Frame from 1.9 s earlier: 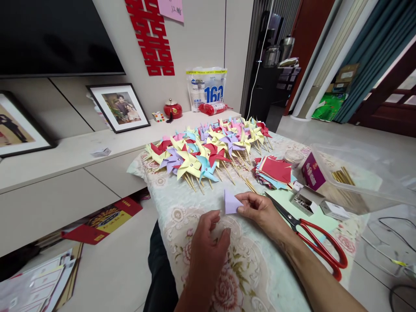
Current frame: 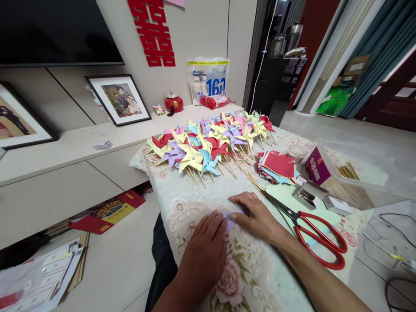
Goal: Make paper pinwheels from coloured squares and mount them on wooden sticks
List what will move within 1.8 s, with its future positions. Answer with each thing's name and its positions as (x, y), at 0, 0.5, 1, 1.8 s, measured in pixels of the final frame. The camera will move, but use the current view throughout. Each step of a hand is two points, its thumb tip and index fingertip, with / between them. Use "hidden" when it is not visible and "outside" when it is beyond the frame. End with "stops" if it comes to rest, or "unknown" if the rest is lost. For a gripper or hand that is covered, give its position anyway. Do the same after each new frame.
purple paper square: (228, 220) (229, 219) (227, 219) (241, 217)
left hand: (218, 239)/(228, 222) (222, 249)/(231, 230) (222, 250)/(232, 236) (243, 223)/(238, 201)
right hand: (233, 214)/(228, 201) (241, 210)/(230, 193) (235, 221)/(226, 202) (252, 225)/(236, 199)

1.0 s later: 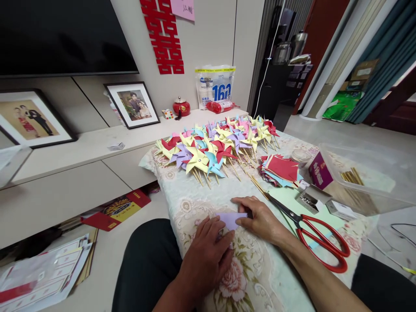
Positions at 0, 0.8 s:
purple paper square: (231, 219) (245, 215)
left hand: (226, 248)/(236, 235) (247, 221)/(242, 200)
right hand: (239, 221)/(231, 203) (256, 223)/(241, 199)

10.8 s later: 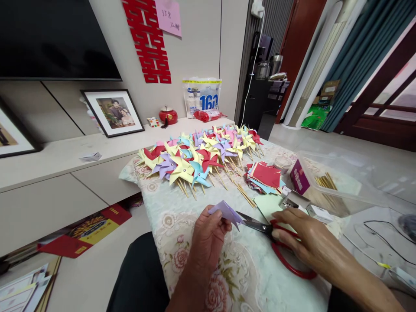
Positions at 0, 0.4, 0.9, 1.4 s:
purple paper square: (227, 212) (228, 212) (233, 211) (234, 227)
red-handled scissors: (278, 236) (290, 226) stops
left hand: (224, 210)/(220, 212) (229, 213)/(225, 216) (232, 215)/(228, 211) (243, 230)/(244, 209)
right hand: (276, 228)/(272, 226) (234, 218)/(235, 220) (240, 215)/(240, 210) (244, 239)/(231, 215)

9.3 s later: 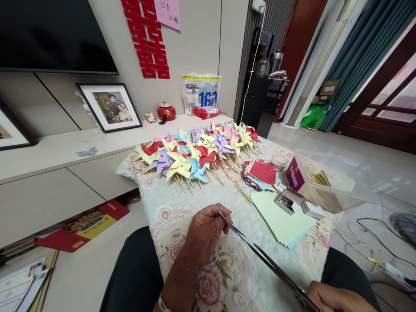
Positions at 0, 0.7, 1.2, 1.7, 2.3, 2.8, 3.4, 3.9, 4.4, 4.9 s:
purple paper square: (235, 230) (238, 232) (231, 213) (232, 215) (228, 222) (227, 224) (228, 230) (228, 232) (224, 220) (224, 223)
red-handled scissors: hidden hidden (288, 225) (277, 225) (281, 221) stops
left hand: (229, 218)/(229, 217) (235, 224)/(235, 222) (226, 210)/(222, 208) (227, 212)/(224, 210) (228, 210)/(229, 213) (225, 215)/(228, 209) (225, 218)/(226, 214) (226, 222)/(227, 216) (224, 216)/(222, 218) (223, 215)/(220, 212)

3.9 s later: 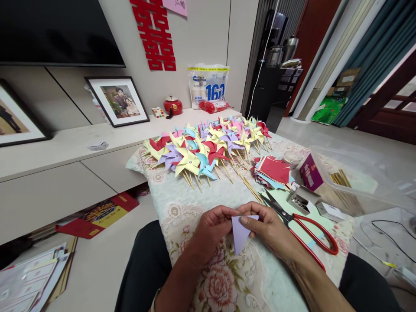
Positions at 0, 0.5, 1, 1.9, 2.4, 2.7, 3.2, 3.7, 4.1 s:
purple paper square: (240, 232) (236, 220) (236, 223) (239, 227) (245, 230) (249, 223) (242, 221) stops
left hand: (238, 222)/(239, 216) (236, 215)/(233, 217) (235, 215)/(232, 210) (237, 217)/(234, 216) (240, 218)/(238, 217) (257, 248)/(247, 212) (242, 219)/(239, 211) (243, 221)/(238, 209) (242, 217)/(236, 208)
right hand: (239, 217)/(236, 216) (247, 208)/(238, 211) (244, 210)/(239, 212) (246, 212)/(240, 212) (243, 225)/(238, 202) (249, 218)/(244, 195) (245, 218)/(239, 199) stops

